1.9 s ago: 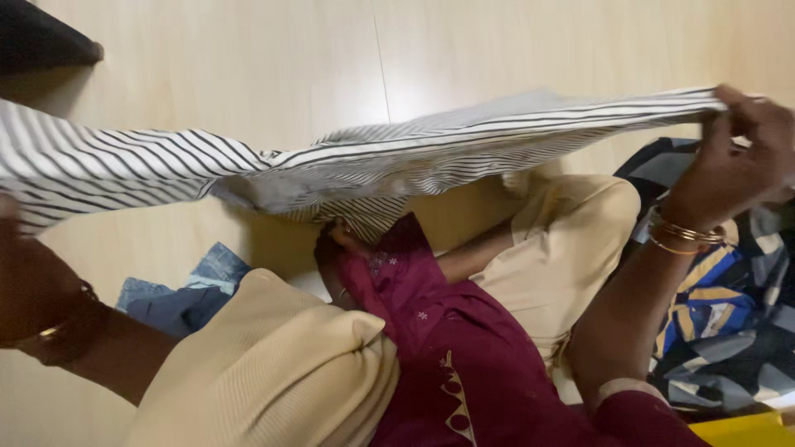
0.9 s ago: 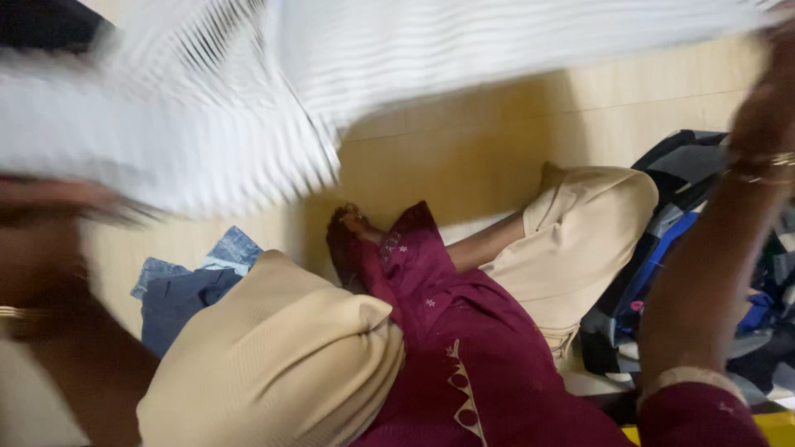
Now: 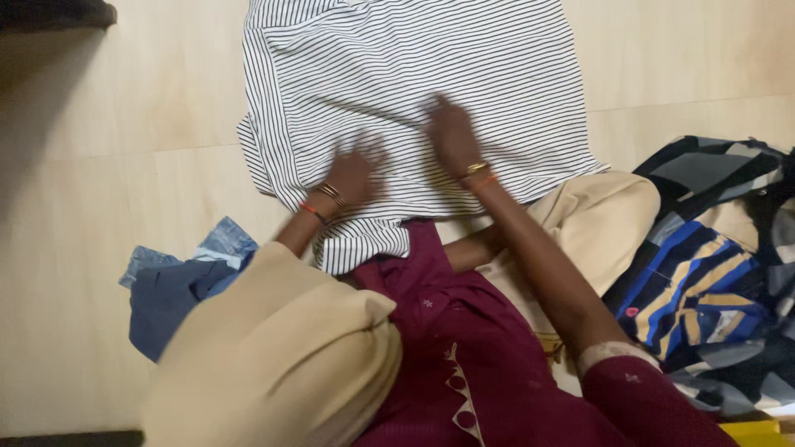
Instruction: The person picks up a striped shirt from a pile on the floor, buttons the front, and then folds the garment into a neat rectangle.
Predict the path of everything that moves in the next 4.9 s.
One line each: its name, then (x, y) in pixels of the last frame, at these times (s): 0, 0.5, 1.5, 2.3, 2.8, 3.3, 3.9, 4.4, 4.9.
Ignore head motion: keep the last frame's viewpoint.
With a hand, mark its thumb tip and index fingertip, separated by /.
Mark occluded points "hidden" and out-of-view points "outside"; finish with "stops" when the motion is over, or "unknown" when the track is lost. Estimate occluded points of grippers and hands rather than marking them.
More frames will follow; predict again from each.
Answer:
white shirt with black stripes: (416, 106) (430, 116) (423, 109) (421, 102) (417, 101) (413, 98) (406, 90) (408, 86) (414, 67)
left hand: (390, 184)/(388, 150) (417, 257)/(426, 244) (330, 160)/(310, 127) (315, 105)/(286, 71) (355, 61)/(342, 22) (331, 39)/(307, 1) (302, 93)/(273, 50) (334, 111)/(310, 70) (352, 115)/(334, 76)
right hand: (434, 127)/(430, 106) (532, 96)/(550, 72) (572, 75)/(602, 63) (544, 39)/(567, 13) (395, 61)/(387, 25) outside (561, 13)/outside (440, 53)/(448, 17) (404, 103)/(402, 68)

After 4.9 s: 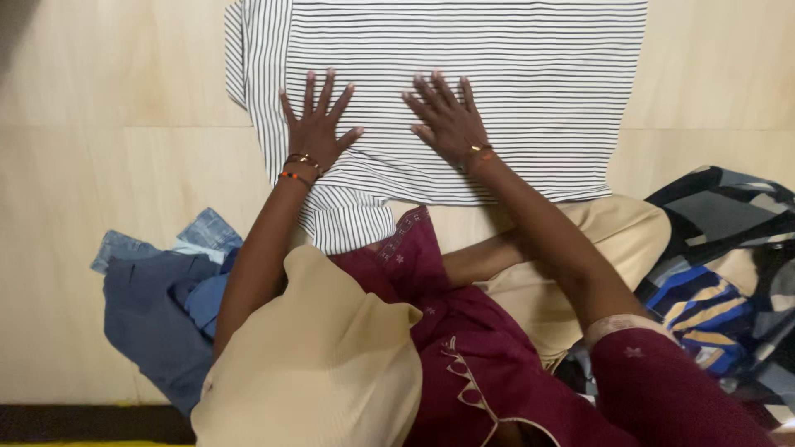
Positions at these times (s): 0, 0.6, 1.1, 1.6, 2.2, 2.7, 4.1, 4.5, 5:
white shirt with black stripes: (435, 81) (438, 105) (432, 120) (437, 104) (431, 75) (414, 72) (440, 75) (441, 76) (457, 87)
left hand: (363, 128)/(347, 82) (326, 267)/(295, 209) (326, 246)/(317, 228) (260, 91)/(243, 65) (280, 145)/(262, 139) (269, 139)/(245, 132) (252, 96)/(253, 109) (270, 140)/(259, 117) (329, 145)/(325, 119)
right hand: (420, 118)/(420, 79) (571, 177)/(623, 163) (587, 178)/(594, 172) (628, 117)/(628, 113) (581, 79)/(605, 64) (569, 70)/(585, 60) (614, 96)/(640, 91) (598, 135)/(631, 128) (492, 109)/(499, 82)

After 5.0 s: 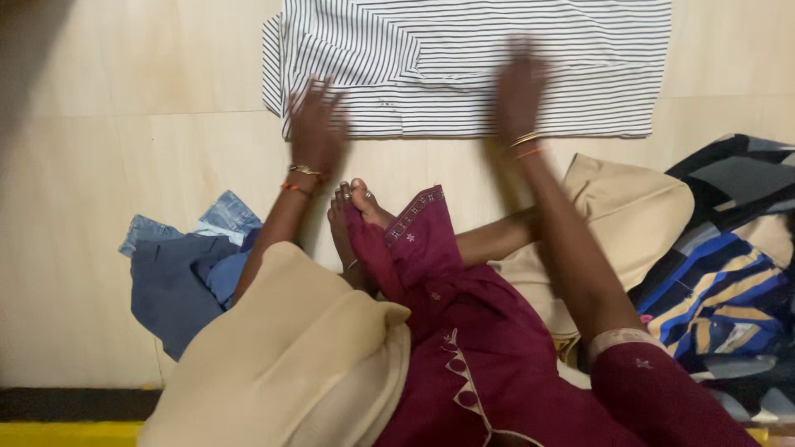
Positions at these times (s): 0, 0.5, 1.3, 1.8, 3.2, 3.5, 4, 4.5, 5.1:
white shirt with black stripes: (470, 56) (478, 37) (479, 45) (468, 50) (450, 59) (449, 61) (466, 57) stops
left hand: (339, 119)/(335, 93) (371, 148)/(370, 108) (375, 148)/(373, 111) (292, 103)/(348, 98) (341, 127)/(348, 127) (332, 117)/(347, 124) (327, 104)/(350, 112) (304, 88)/(339, 104) (312, 105)/(322, 103)
right hand: (506, 79)/(513, 50) (577, 68)/(610, 54) (396, 13)/outside (455, 89)/(438, 76) (408, 62)/(429, 57) (421, 108)/(448, 93) (427, 104)/(443, 90) (445, 99)/(469, 78) (432, 118)/(441, 66)

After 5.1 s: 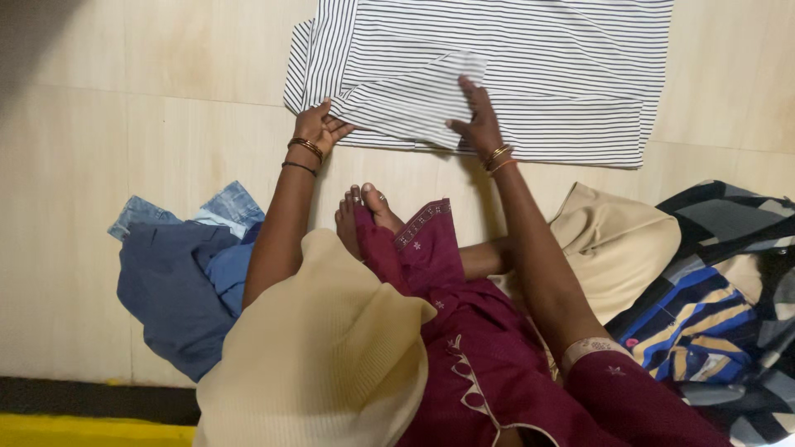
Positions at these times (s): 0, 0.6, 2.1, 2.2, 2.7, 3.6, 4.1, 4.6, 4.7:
white shirt with black stripes: (482, 72) (483, 67) (474, 71) (467, 74) (465, 112) (459, 101) (460, 97) (462, 100) (457, 103)
left hand: (327, 101)/(335, 100) (314, 104)/(313, 120) (317, 120)/(282, 112) (317, 128)/(278, 115) (300, 172)/(270, 157) (407, 152)/(410, 111) (408, 118)/(405, 87) outside outside
right hand: (444, 126)/(458, 77) (461, 122)/(489, 75) (593, 134)/(637, 130) (590, 135)/(635, 126) (606, 171)/(632, 167) (604, 66)/(627, 39) (643, 30)/(657, 5) (640, 18)/outside (639, 17)/(651, 7)

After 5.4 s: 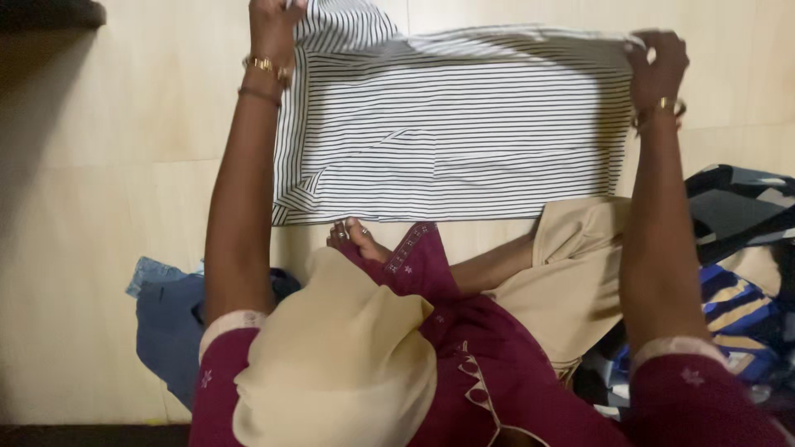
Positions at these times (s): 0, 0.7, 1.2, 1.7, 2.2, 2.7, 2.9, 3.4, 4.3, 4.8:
white shirt with black stripes: (447, 127) (459, 175) (456, 169) (463, 172) (459, 178) (446, 178) (441, 172) (446, 168) (429, 168) (439, 158)
right hand: (630, 55)/(632, 45) (638, 135)/(636, 124) (625, 133)/(633, 127) (559, 151)/(571, 133) (395, 226)/(372, 180) (400, 237)/(388, 198) (401, 231)/(398, 216) (436, 175)/(447, 159) (446, 167)/(458, 139) (420, 151)/(430, 120)

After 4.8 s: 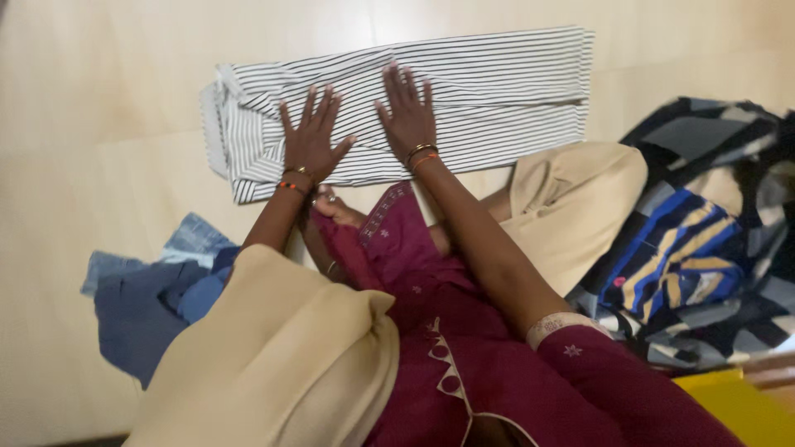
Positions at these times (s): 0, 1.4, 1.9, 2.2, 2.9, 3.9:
white shirt with black stripes: (400, 112) (389, 102) (395, 102) (399, 101) (332, 103) (334, 103)
left hand: (355, 138)/(336, 96) (369, 133)/(346, 90) (391, 156)/(389, 118) (405, 149)/(395, 108) (294, 90)/(329, 87) (340, 86)/(333, 83)
right hand: (380, 105)/(387, 71) (543, 73)/(584, 70) (545, 84)/(568, 84) (560, 73)/(584, 67) (426, 70)/(430, 52) (393, 146)/(387, 134)

